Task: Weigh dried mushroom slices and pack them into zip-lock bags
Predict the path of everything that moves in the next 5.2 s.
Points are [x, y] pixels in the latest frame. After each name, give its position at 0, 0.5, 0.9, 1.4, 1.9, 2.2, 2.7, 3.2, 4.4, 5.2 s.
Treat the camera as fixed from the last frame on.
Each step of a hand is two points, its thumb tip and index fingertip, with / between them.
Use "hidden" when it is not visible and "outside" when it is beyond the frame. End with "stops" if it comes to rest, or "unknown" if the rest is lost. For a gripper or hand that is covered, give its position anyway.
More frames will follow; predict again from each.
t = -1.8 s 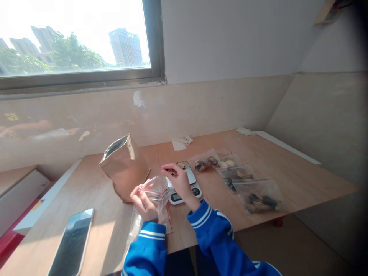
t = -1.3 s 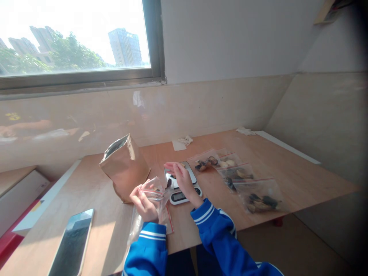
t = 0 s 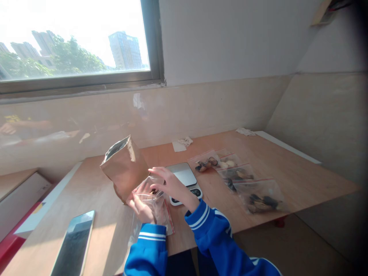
clear zip-lock bag with red seal: [150, 196] [152, 196] [161, 198] [179, 200] [187, 209] [189, 212] [192, 208] [198, 207] [190, 209] [190, 210]
portion of dried mushroom slices: [154, 191] [154, 191] [162, 198] [180, 203] [186, 213] [190, 217] [191, 210] [199, 211] [189, 212] [189, 213]
left hand: [136, 191]/[139, 190] [136, 193]/[139, 191] [145, 199]/[145, 188] [161, 198]/[160, 188] [183, 214]/[176, 205] [174, 209]/[170, 203] [175, 203]/[173, 200] [175, 193]/[174, 193] [168, 205]/[166, 204] [170, 206]/[169, 204]
right hand: [152, 184]/[148, 170] [169, 190]/[167, 183] [163, 217]/[171, 188] [202, 188]/[197, 189] [210, 189]/[205, 190] [211, 188]/[207, 187] [209, 191]/[200, 188] [222, 187]/[215, 191] [211, 193]/[204, 192] [212, 192]/[204, 194]

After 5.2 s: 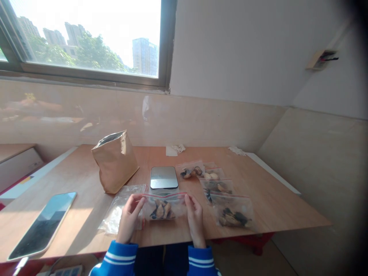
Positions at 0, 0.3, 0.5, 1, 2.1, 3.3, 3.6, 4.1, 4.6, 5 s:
left hand: [145, 199]/[146, 199] [150, 201]/[149, 200] [149, 200]/[148, 199] [151, 202]/[152, 199] [156, 202]/[156, 201] [156, 204]/[156, 201] [156, 203]/[156, 202] [158, 204]/[157, 201] [161, 205]/[161, 201] [162, 204]/[161, 201]
right hand: [186, 196]/[181, 198] [180, 198]/[179, 198] [182, 198]/[181, 197] [180, 199]/[177, 196] [175, 206]/[173, 200] [173, 204]/[169, 201] [169, 204]/[168, 202] [169, 203]/[168, 203] [166, 203]/[166, 202] [168, 203]/[168, 204]

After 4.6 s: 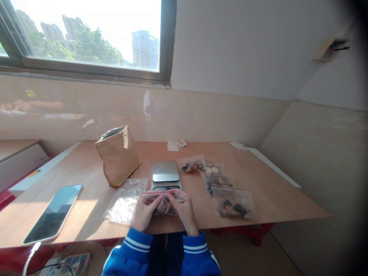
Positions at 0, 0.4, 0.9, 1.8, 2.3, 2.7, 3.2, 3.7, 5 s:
clear zip-lock bag with red seal: [164, 204] [164, 204] [164, 203] [165, 204] [164, 206] [183, 184] [193, 171] stops
brown kraft paper pouch: [118, 156] [118, 156] [118, 156] [118, 156] [118, 156] [118, 156] [118, 156] [121, 152] [141, 182]
portion of dried mushroom slices: [164, 206] [164, 206] [164, 207] [165, 206] [163, 209] [187, 189] [191, 175] [190, 175] [194, 174]
right hand: [168, 195]/[167, 194] [169, 194]/[170, 196] [167, 193]/[167, 194] [179, 189]/[167, 194] [187, 187]/[169, 196] [204, 169]/[192, 181] [197, 161]/[208, 157] [190, 170]/[198, 162] unknown

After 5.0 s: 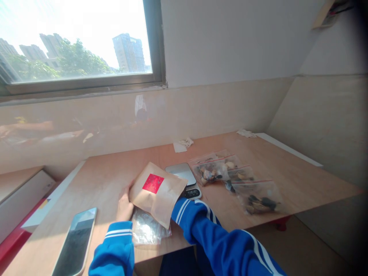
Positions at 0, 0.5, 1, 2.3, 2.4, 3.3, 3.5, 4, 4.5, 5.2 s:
brown kraft paper pouch: [157, 192] [157, 197] [148, 189] [150, 179] [148, 178] [131, 167] stops
handful of dried mushroom slices: hidden hidden hidden [176, 158] [185, 156] [174, 173] [175, 173] [182, 170] stops

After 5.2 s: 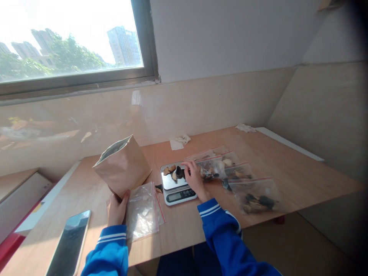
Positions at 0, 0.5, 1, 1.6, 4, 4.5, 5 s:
brown kraft paper pouch: [122, 167] [123, 167] [122, 167] [122, 167] [144, 201] [145, 200] [141, 198]
dark dried mushroom slice: [159, 188] [159, 188] [157, 191] [175, 182] [172, 182] stops
left hand: [129, 190]/[122, 189] [128, 190]/[123, 191] [128, 190]/[124, 191] [129, 190]/[124, 192] [124, 197]/[124, 187] [124, 197]/[124, 187] [121, 198]/[123, 188]
right hand: [186, 167]/[181, 165] [174, 177]/[169, 176] [159, 193]/[159, 192] [171, 181]/[172, 181] unknown

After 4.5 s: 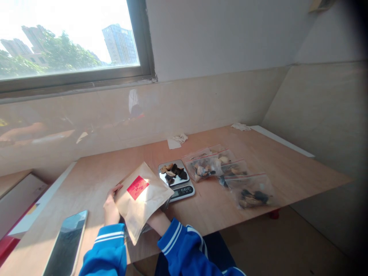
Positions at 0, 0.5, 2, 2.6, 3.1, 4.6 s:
brown kraft paper pouch: [143, 199] [139, 197] hidden [126, 172] stops
few dried mushroom slices: hidden hidden [184, 180] [176, 179] stops

